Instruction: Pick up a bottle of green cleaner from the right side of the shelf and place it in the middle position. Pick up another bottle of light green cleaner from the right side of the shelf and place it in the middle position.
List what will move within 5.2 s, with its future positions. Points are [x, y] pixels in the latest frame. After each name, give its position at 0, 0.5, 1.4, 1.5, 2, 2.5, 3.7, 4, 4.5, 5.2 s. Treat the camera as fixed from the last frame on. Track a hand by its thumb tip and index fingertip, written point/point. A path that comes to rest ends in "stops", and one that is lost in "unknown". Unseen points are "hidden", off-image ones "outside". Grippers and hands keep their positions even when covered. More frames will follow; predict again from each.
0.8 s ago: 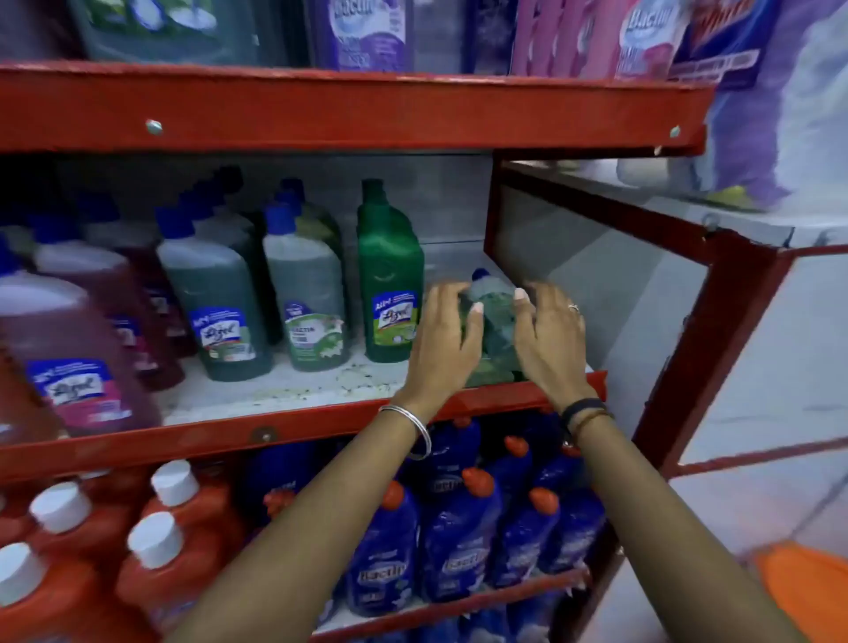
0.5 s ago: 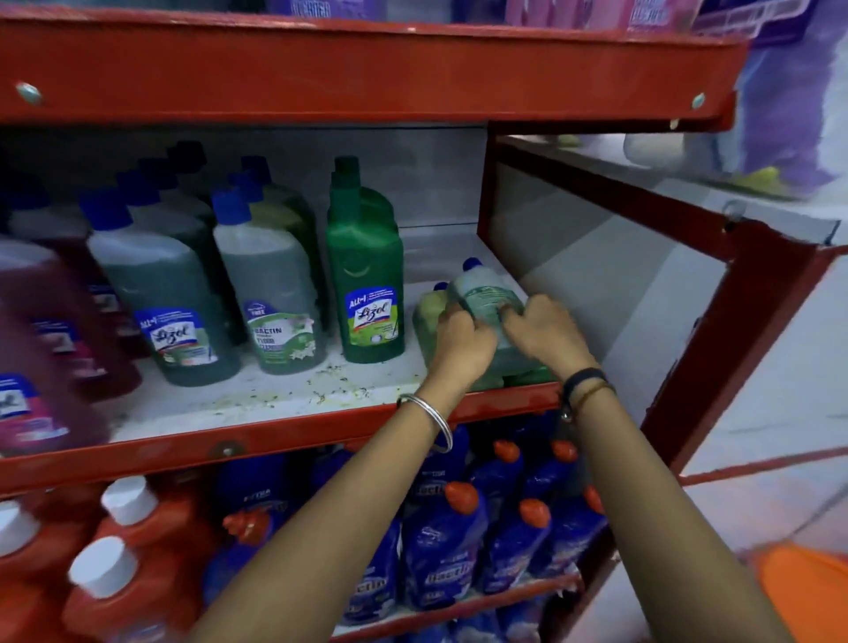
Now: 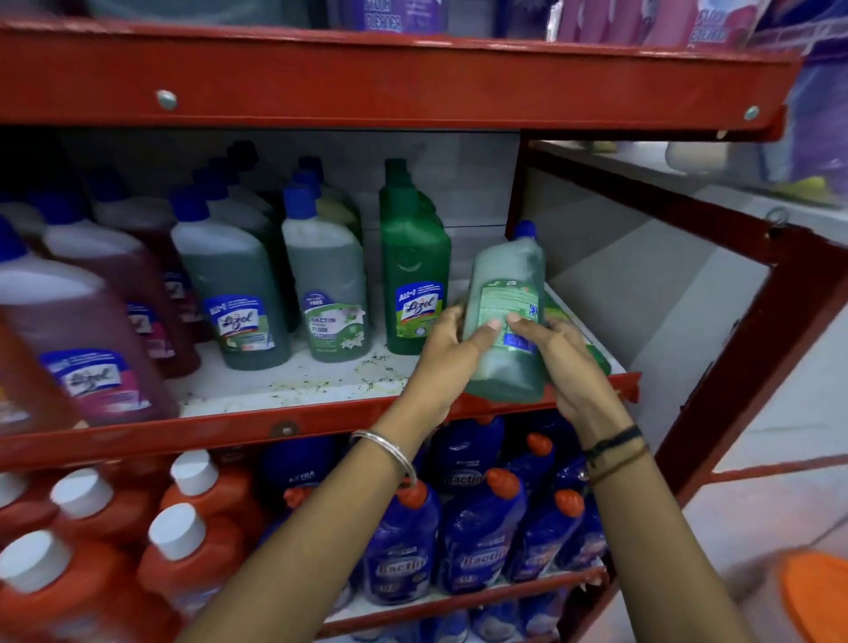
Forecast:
green Lizol cleaner bottle with blue cap: [506, 318] [282, 301] [216, 309] stops
light green Bactin cleaner bottle with blue cap: [481, 336] [481, 336] [481, 336] [481, 336] [481, 336] [481, 336] [376, 297] [331, 309] [332, 305] [324, 307]
left hand: [496, 323]/[485, 303] [269, 359]/[256, 306] [199, 422]/[205, 359] [213, 404]/[201, 343] [225, 402]/[181, 338] [429, 356]/[433, 329] [367, 355]/[359, 314] [316, 365]/[300, 326] [285, 390]/[315, 358] [314, 392]/[282, 321]
right hand: [503, 320]/[495, 315] [272, 347]/[288, 303] [189, 348]/[224, 318] [199, 353]/[237, 312] [229, 361]/[265, 330] [506, 338]/[525, 337] [374, 344]/[387, 296] [328, 358]/[347, 306] [294, 336]/[332, 320] [353, 321]/[345, 304]

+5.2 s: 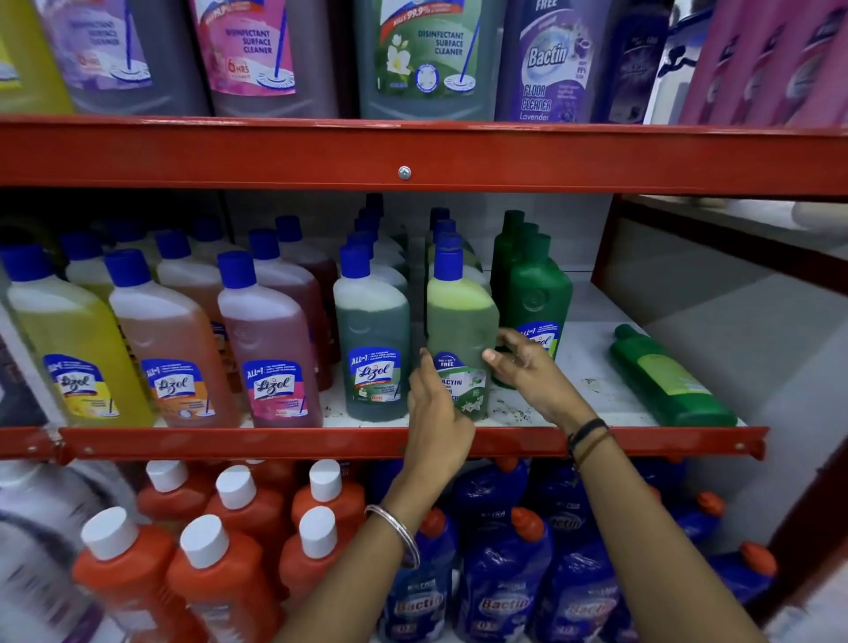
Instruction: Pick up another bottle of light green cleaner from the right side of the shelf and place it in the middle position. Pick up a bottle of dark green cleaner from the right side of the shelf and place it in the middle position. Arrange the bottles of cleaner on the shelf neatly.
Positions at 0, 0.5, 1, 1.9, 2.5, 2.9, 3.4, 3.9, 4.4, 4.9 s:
dark green Lizol cleaner bottle with green cap: [669, 377] [665, 375] [656, 359] [554, 334] [555, 342] [555, 342] [561, 349] stops
left hand: [449, 416]/[423, 349] [618, 378]/[601, 355] [662, 392]/[624, 373] [544, 403]/[524, 365] [539, 413]/[518, 350] [527, 422]/[508, 346] [516, 416]/[503, 359] [447, 370]/[420, 341] [444, 389]/[427, 354] [351, 368]/[332, 334]
right hand: [485, 353]/[475, 338] [667, 354]/[670, 364] [652, 366]/[652, 368] [559, 369]/[571, 354] [558, 367]/[557, 333] [583, 352]/[559, 359] [615, 373]/[602, 367] [483, 373]/[497, 340] [484, 392]/[500, 356] [387, 369]/[409, 353]

